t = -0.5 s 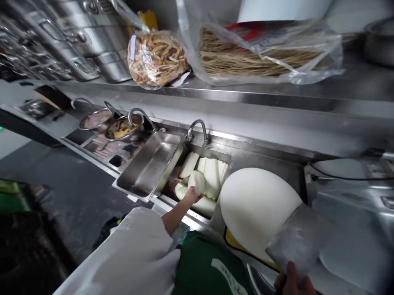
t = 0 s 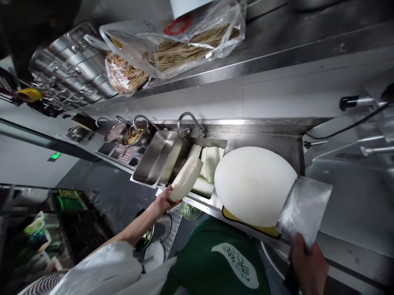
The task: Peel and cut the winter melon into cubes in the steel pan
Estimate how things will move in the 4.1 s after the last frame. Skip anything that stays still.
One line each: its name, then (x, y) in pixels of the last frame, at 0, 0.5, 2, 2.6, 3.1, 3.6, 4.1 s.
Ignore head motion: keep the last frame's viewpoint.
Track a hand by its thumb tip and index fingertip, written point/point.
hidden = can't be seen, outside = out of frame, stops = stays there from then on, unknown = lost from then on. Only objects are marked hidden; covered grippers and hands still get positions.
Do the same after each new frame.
steel cleaver with black handle: (304, 211) (308, 226) (217, 181) (307, 220) (333, 257) (302, 220) (305, 203)
long tapered winter melon wedge: (186, 179) hidden (233, 169) (242, 170) (245, 171) (250, 176) (245, 172)
right hand: (295, 235)/(295, 247) (311, 256)/(312, 264) (226, 199)/(227, 200) (304, 248)/(308, 258) (320, 276)/(317, 289) (292, 233)/(288, 239) (294, 218)/(290, 224)

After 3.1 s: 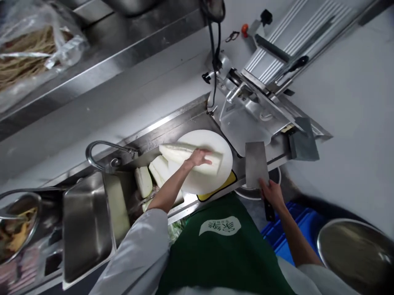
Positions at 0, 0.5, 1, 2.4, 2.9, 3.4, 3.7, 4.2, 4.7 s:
steel cleaver with black handle: (256, 165) (237, 159) (231, 149) hidden (225, 156) (226, 153) (219, 154) (217, 160) (206, 163)
long tapered winter melon wedge: (191, 157) (196, 158) (193, 158) (196, 158) stops
left hand: (210, 163)/(211, 154) (197, 156)/(196, 153) (172, 150)/(169, 146) (169, 162)/(168, 156) (171, 167)/(170, 161) (171, 176)/(170, 171) (171, 175)/(170, 171) (172, 176)/(171, 172) (171, 177)/(171, 174)
right hand: (259, 180)/(262, 187) (238, 171)/(239, 176) (232, 161)/(234, 167) unknown

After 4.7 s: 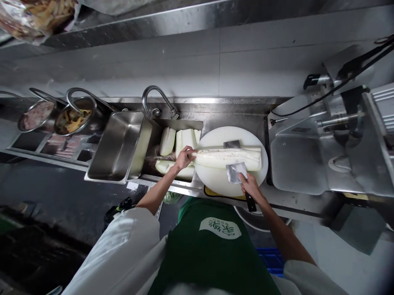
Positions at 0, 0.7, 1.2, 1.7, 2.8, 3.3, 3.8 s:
steel cleaver with black handle: (235, 166) (231, 170) (236, 174) (225, 170) (211, 167) stops
long tapered winter melon wedge: (227, 158) (227, 157) (235, 158) (234, 158) (234, 163) (234, 161) (235, 159)
left hand: (195, 157)/(197, 154) (196, 157)/(195, 156) (205, 167)/(206, 165) (204, 166)/(206, 165) (201, 160)/(203, 160) (202, 164)/(203, 166) (209, 162)/(209, 160)
right hand: (239, 175)/(244, 180) (232, 178)/(239, 183) (240, 181)/(249, 186) (228, 177)/(237, 181) (210, 170)/(214, 176) (214, 176)/(221, 180) (213, 177)/(218, 181)

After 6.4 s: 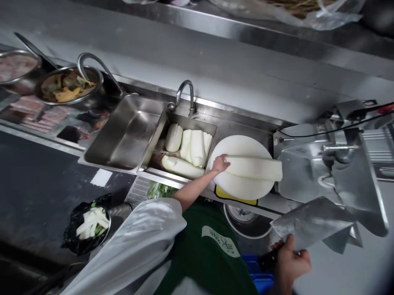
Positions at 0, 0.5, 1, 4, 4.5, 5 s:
steel cleaver with black handle: hidden (301, 181) hidden hidden hidden (279, 197)
long tapered winter melon wedge: (251, 168) (213, 170) (175, 168) (194, 156) stops
left hand: (229, 163)/(226, 155) (187, 172)/(185, 169) (154, 170)/(154, 168) unknown

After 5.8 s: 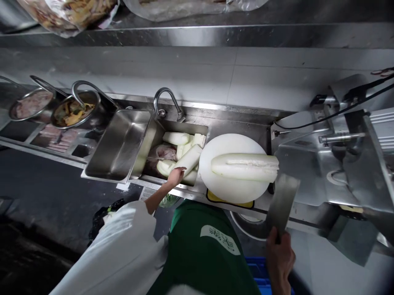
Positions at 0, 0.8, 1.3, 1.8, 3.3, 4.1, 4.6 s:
steel cleaver with black handle: (283, 202) (226, 152) hidden hidden (296, 189) (297, 188) (294, 182)
left hand: (184, 171)/(188, 169) (185, 187)/(188, 188) unknown
right hand: (272, 227)/(271, 233) (226, 173)/(228, 171) unknown

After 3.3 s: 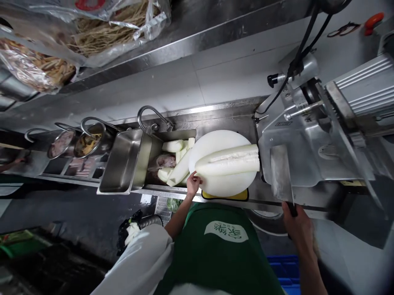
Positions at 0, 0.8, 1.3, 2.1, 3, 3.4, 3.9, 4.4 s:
steel cleaver with black handle: (281, 173) (281, 172) (277, 166) (265, 176) (266, 172) (265, 172) (262, 170) (252, 167)
left hand: (200, 176)/(197, 171) (234, 163)/(237, 156) (236, 166)/(237, 164) (236, 165)/(235, 164) (205, 161)/(203, 156) (205, 162)/(203, 157) (205, 164)/(203, 159) (203, 164)/(203, 160)
right hand: (283, 204)/(284, 209) (283, 193)/(284, 205) (278, 189)/(278, 201) (271, 200)/(274, 214) (276, 193)/(282, 206) (275, 192)/(281, 204) (266, 188)/(272, 200) (259, 186)/(265, 198)

